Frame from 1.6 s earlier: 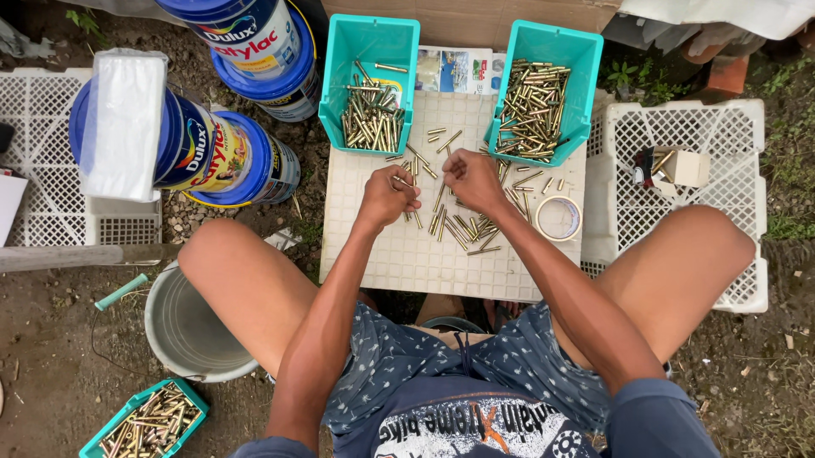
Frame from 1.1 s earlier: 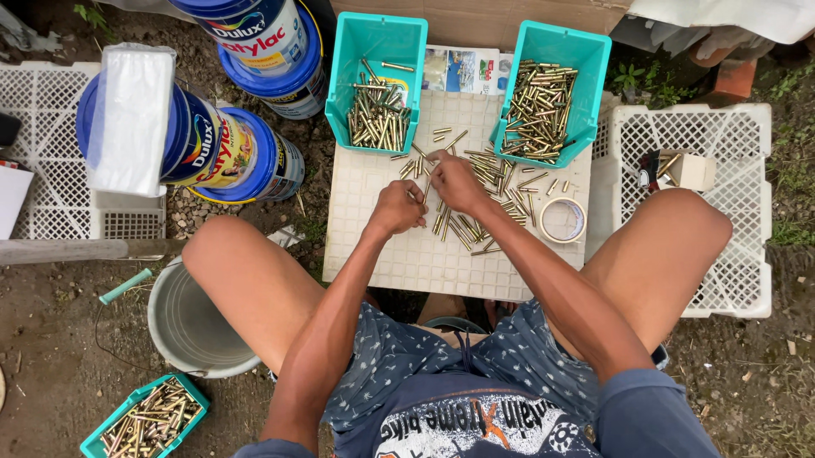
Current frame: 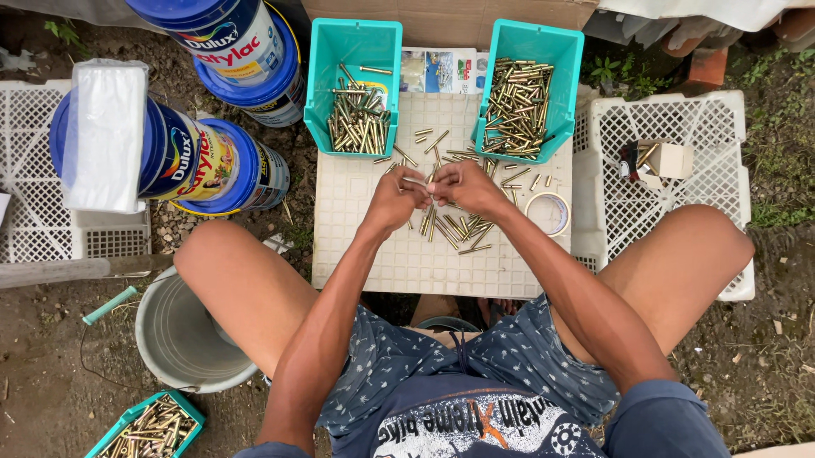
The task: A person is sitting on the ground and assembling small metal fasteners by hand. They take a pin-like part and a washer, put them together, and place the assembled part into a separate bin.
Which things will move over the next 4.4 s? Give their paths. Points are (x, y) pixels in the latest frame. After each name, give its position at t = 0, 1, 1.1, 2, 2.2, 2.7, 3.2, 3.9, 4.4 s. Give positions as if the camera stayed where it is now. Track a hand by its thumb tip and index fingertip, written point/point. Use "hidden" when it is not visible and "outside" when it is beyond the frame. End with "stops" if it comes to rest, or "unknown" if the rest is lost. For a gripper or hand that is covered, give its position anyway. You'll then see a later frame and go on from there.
right hand: (428, 189)/(431, 183) (446, 200)/(443, 194) (442, 183)/(438, 175) (435, 187)/(433, 177) (447, 182)/(447, 165) (442, 177)/(439, 161) (441, 179)/(432, 169) stops

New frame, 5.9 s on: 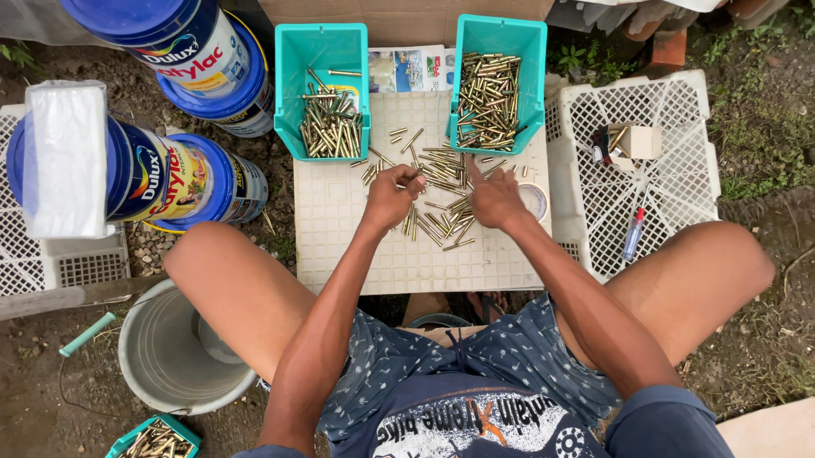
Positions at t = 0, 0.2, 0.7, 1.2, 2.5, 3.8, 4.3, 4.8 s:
brass-colored sleeve anchor bolt: (410, 179) (409, 179) (383, 172) (372, 175) (387, 173) (388, 181) stops
left hand: (423, 181)/(422, 178) (421, 179)/(421, 177) (395, 170)/(396, 169) (385, 173)/(386, 171) (400, 172)/(402, 173) (400, 181)/(400, 179) stops
right hand: (471, 194)/(469, 160) (468, 201)/(455, 164) (479, 208)/(458, 176) (466, 220)/(435, 197) (514, 141)/(507, 136) (472, 121)/(471, 124) (478, 128)/(482, 128) (481, 129)/(479, 134)

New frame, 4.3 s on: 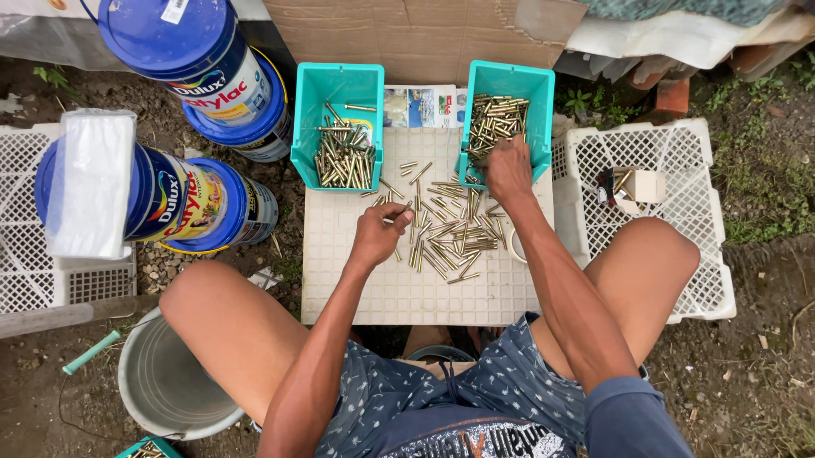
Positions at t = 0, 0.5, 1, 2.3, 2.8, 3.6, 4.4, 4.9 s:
small metal nut: hidden hidden (458, 179) (429, 194) (425, 208) (422, 213) (416, 214) (420, 221)
right hand: (487, 166)/(491, 166) (489, 166)/(487, 171) (461, 183)/(459, 174) (442, 209)/(430, 189) (426, 214)/(423, 196) (426, 222)/(424, 206) (419, 217)/(416, 209) (423, 223)/(420, 221)

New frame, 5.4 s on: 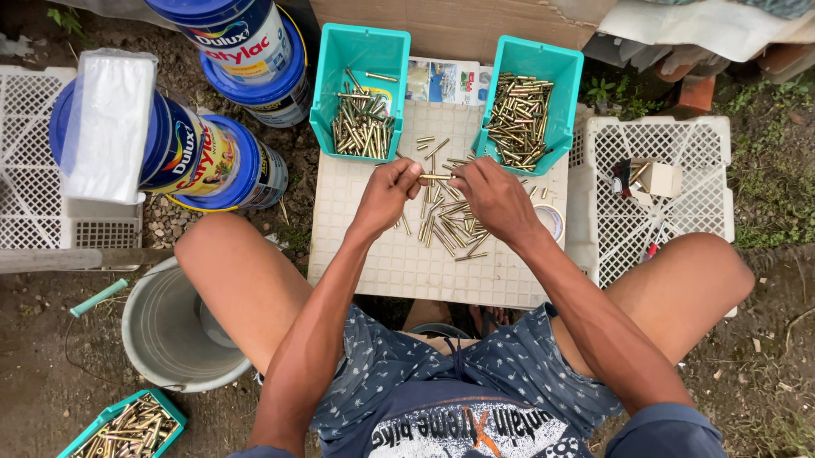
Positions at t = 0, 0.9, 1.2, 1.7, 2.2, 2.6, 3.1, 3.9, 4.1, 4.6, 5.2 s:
brass-colored sleeve anchor bolt: (434, 177) (428, 182) (431, 183) (429, 186) (432, 185) (432, 181) (437, 181) (432, 185) (435, 184) (434, 183) (364, 153)
left hand: (418, 165)/(428, 179) (415, 166)/(417, 195) (416, 165)/(415, 196) (414, 165)/(412, 195) (416, 163)/(413, 194) (416, 164)/(415, 193) (418, 165)/(416, 194) (423, 169)/(418, 196) (424, 171)/(419, 199) (422, 178)/(416, 203) (362, 175)/(367, 177)
right hand: (452, 180)/(457, 177) (442, 186)/(457, 199) (441, 191)/(456, 185) (445, 180)/(453, 215) (450, 175)/(448, 213) (452, 170)/(456, 203) (447, 187)/(453, 184) (445, 184)/(456, 188) (453, 171)/(459, 197) (451, 170)/(459, 200) (440, 199)/(458, 212)

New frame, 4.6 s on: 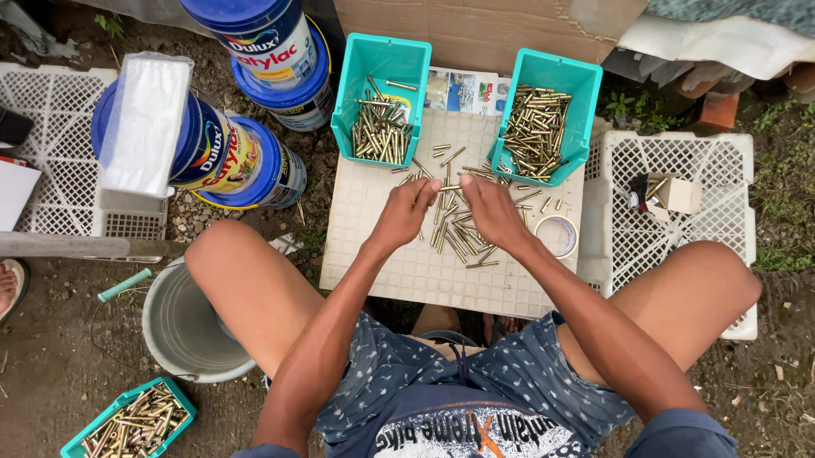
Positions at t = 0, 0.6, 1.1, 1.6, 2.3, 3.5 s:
brass-colored sleeve anchor bolt: (450, 188) (383, 157) hidden hidden hidden hidden
brass-colored threaded bolt: hidden hidden hidden hidden (388, 194) (414, 189)
brass-colored anchor sleeve: hidden hidden hidden hidden (403, 185) (434, 177)
left hand: (438, 183)/(431, 207) (380, 178)/(385, 181) (427, 201)/(421, 202) (440, 222)/(432, 222) (378, 201)/(380, 199) (408, 196)/(414, 189)
right hand: (467, 176)/(474, 206) (455, 204)/(473, 218) (487, 201)/(495, 205) (483, 207)/(490, 210) (412, 193)/(407, 188) (446, 170)/(445, 161)

